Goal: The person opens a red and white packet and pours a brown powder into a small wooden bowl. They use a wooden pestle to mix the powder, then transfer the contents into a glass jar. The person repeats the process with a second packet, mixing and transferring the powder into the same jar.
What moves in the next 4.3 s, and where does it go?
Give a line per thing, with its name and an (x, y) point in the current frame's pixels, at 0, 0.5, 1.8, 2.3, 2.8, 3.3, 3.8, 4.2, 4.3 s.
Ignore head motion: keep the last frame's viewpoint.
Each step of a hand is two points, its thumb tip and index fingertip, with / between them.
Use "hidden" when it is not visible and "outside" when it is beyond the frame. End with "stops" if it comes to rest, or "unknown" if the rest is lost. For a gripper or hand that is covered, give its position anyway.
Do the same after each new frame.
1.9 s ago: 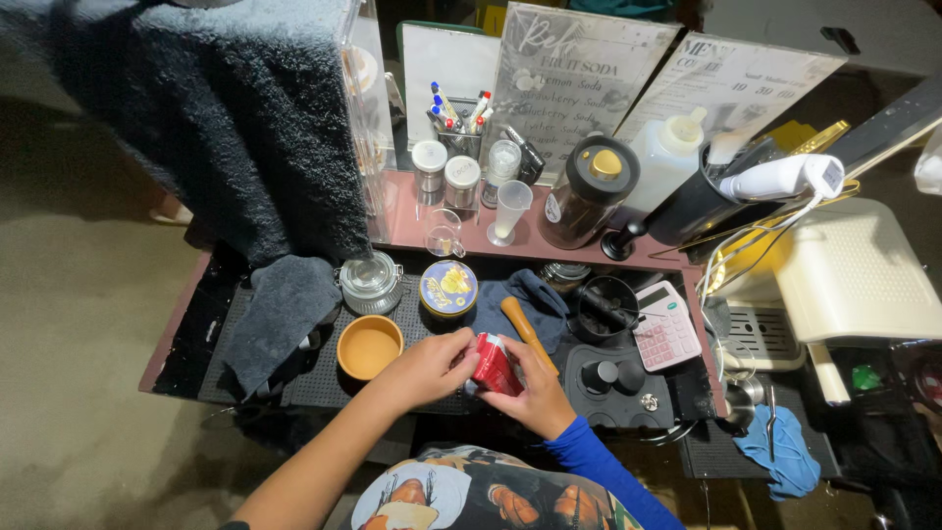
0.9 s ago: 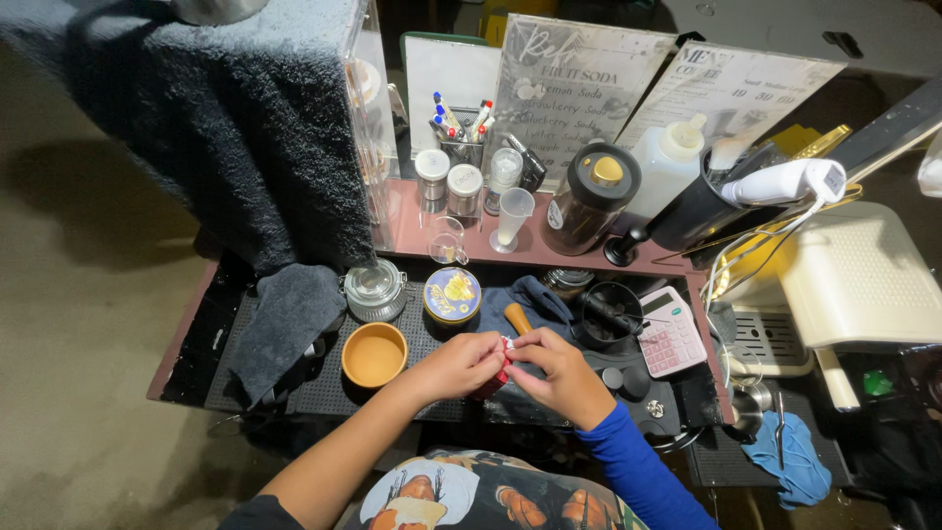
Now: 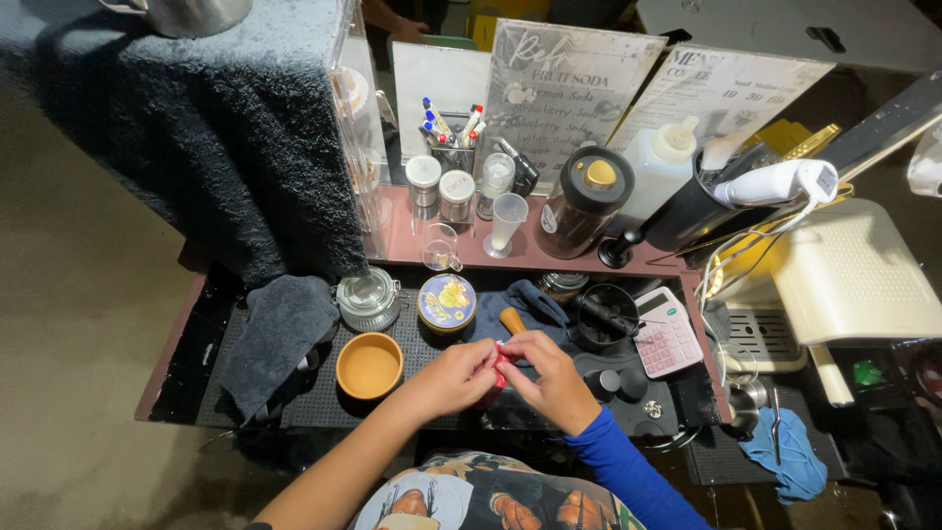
red and white biscuit packet: (500, 370) (519, 365) (522, 365) (511, 369) (509, 368) (507, 367) (497, 362) (488, 381) (485, 387)
left hand: (499, 371)/(483, 369) (515, 366)/(504, 370) (527, 376)/(516, 366) (511, 400)/(522, 349) (515, 399)/(520, 349) (509, 398)/(516, 348) (503, 393)/(500, 342) (500, 405)/(491, 354) (496, 412)/(480, 362)
right hand: (501, 367)/(505, 349) (526, 365)/(525, 349) (528, 358)/(531, 358) (522, 362)/(528, 358) (518, 357)/(526, 357) (523, 367)/(522, 369) (518, 371)/(519, 364) (510, 400)/(514, 379) (504, 401)/(504, 377)

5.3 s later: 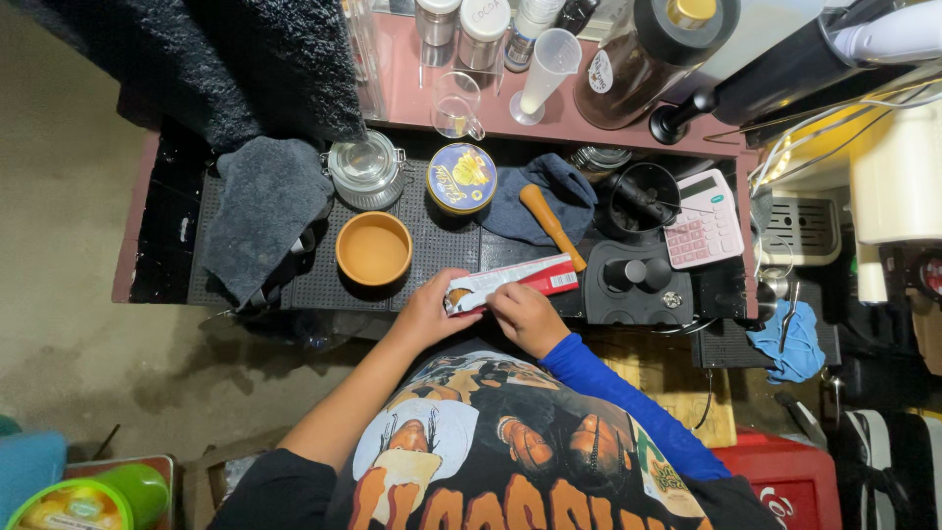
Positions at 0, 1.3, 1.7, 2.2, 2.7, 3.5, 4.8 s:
red and white biscuit packet: (509, 283) (495, 290) (488, 287) (468, 272) (480, 303) (357, 307) (335, 326)
small wooden bowl: (374, 249) (374, 249) (374, 249) (374, 249) (374, 249) (374, 249) (345, 238)
left hand: (479, 316)/(466, 276) (456, 315)/(449, 271) (461, 315)/(449, 271) (461, 290)/(427, 259) (444, 268)/(440, 256) (317, 240)/(314, 258) (277, 276)/(313, 268)
right hand: (494, 313)/(490, 300) (504, 319)/(501, 310) (500, 315)/(503, 295) (478, 305)/(479, 250) (481, 295)/(476, 250) (377, 243)/(367, 251) (376, 256)/(382, 219)

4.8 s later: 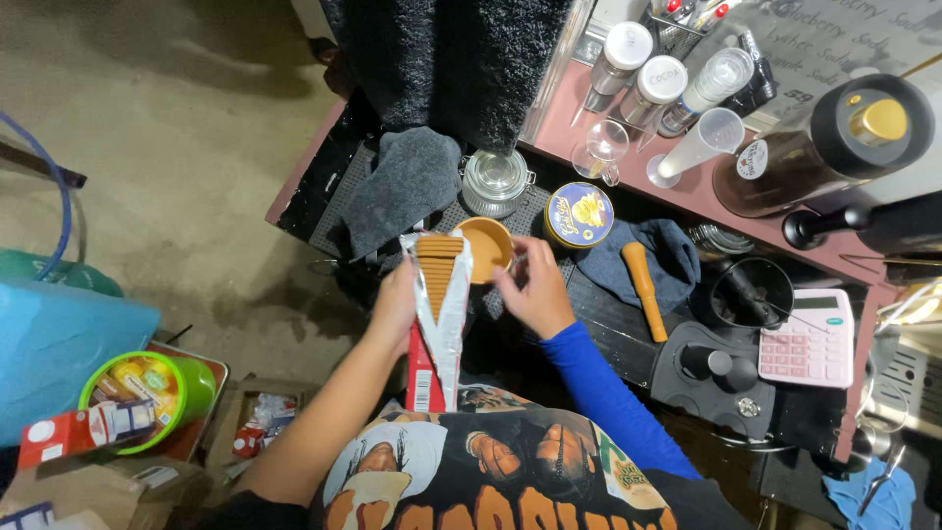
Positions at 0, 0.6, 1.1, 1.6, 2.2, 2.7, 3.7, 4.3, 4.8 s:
red and white biscuit packet: (437, 319) (484, 297) (521, 282) (496, 281) (494, 278) (491, 278) (501, 272) (631, 309) (634, 292)
small wooden bowl: (483, 249) (548, 288) (539, 292) stops
wooden pestle: (645, 291) (645, 291) (644, 294) (636, 307) (590, 254) (580, 251) (595, 269) (683, 332) (674, 320)
left hand: (410, 259)/(437, 264) (493, 243)/(489, 254) (533, 252)/(517, 263) (535, 256)/(516, 262) (542, 257)/(521, 266) (542, 258)/(522, 265) (537, 241)/(519, 251) (606, 257)/(629, 260) (559, 326)/(561, 281)
right hand: (497, 274)/(513, 244) (533, 322)/(586, 270) (634, 316)/(660, 296) (629, 328)/(645, 331) (555, 283)/(575, 288) (545, 282)/(567, 275) (579, 294)/(592, 292) (646, 357)/(657, 341) (667, 343)/(683, 323)

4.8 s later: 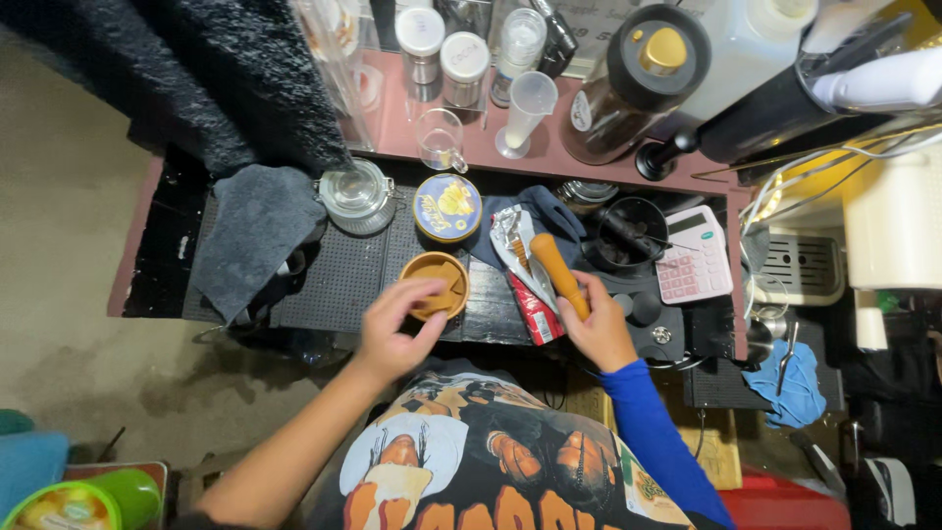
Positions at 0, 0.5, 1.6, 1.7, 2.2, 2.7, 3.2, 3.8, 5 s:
small wooden bowl: (434, 286) (427, 305) (418, 300) stops
wooden pestle: (561, 275) (432, 308) (413, 303) (414, 301) (416, 298) (404, 307) (422, 304) (409, 296) (404, 308)
left hand: (448, 323)/(436, 278) (421, 343)/(402, 270) (422, 337)/(406, 257) (421, 333)/(411, 260) (423, 332)/(408, 261) (416, 342)/(401, 259) (415, 346)/(392, 249) (418, 344)/(398, 256) (418, 343)/(399, 262)
right hand: (560, 300)/(571, 275) (452, 317)/(449, 309) (429, 306)/(433, 291) (422, 316)/(428, 304) (424, 312)/(429, 303) (415, 312)/(422, 301) (434, 310)/(442, 299) (418, 303)/(420, 294) (418, 319)/(424, 305)

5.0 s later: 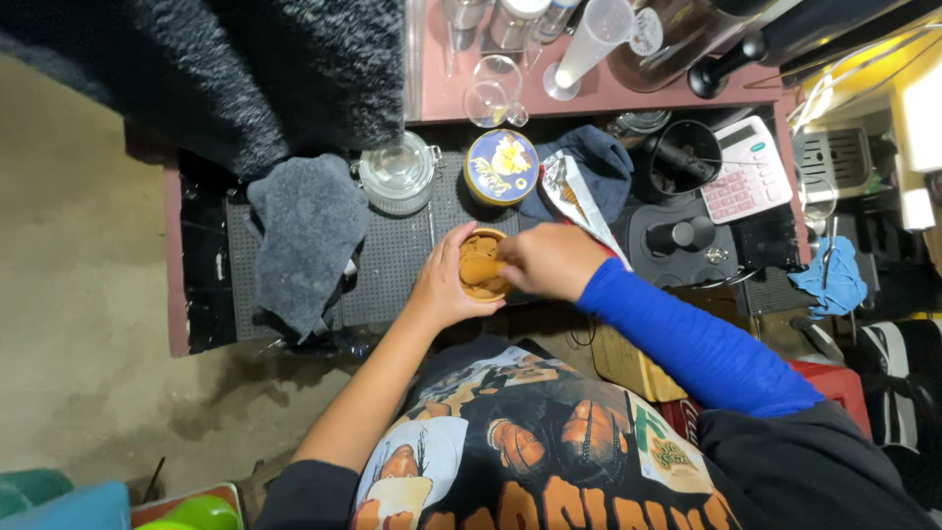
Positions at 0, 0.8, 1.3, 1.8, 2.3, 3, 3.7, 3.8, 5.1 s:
wooden pestle: (487, 269) (498, 253) (495, 261) (479, 279) (511, 260) (514, 255) (497, 278) (505, 269) (502, 259)
right hand: (507, 277)/(506, 263) (525, 260)/(527, 254) (507, 261)/(511, 250) (497, 288)/(502, 285) (530, 267)/(532, 254) (532, 260)/(531, 245) (516, 291)/(514, 279) (531, 279)/(535, 267) (518, 264)/(526, 257)

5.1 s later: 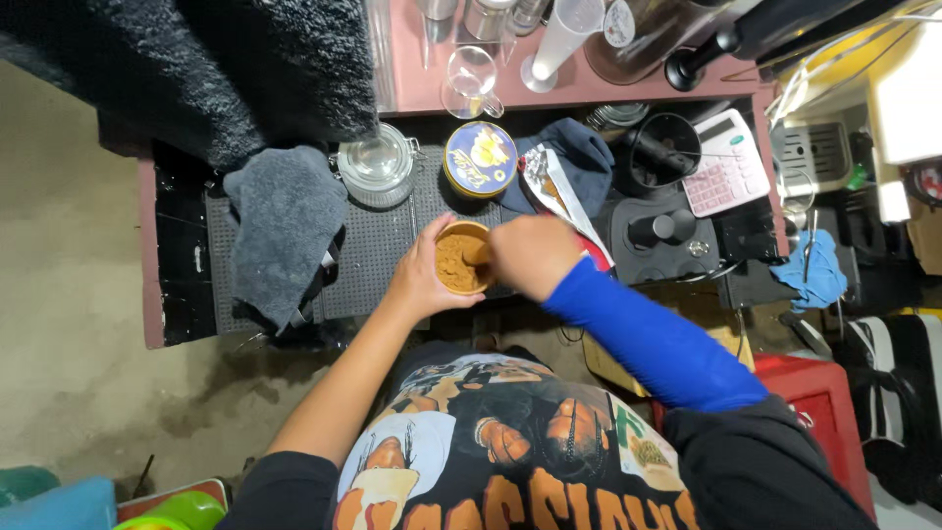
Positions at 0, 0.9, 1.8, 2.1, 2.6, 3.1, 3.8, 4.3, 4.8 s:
wooden pestle: (480, 255) hidden hidden (475, 257) (468, 262) (471, 257) (472, 260) (461, 271) (465, 253)
left hand: (479, 297)/(444, 214) (472, 279)/(448, 216) (477, 287)/(442, 210) (476, 307)/(442, 211) (467, 305)/(440, 210) stops
right hand: (496, 260)/(504, 253) (470, 282)/(474, 278) (477, 280)/(478, 274) (487, 254)/(487, 246) (487, 254)/(491, 244) (494, 254)/(491, 237) (492, 258)/(491, 250) (471, 268)/(478, 256) (487, 255)/(487, 245)

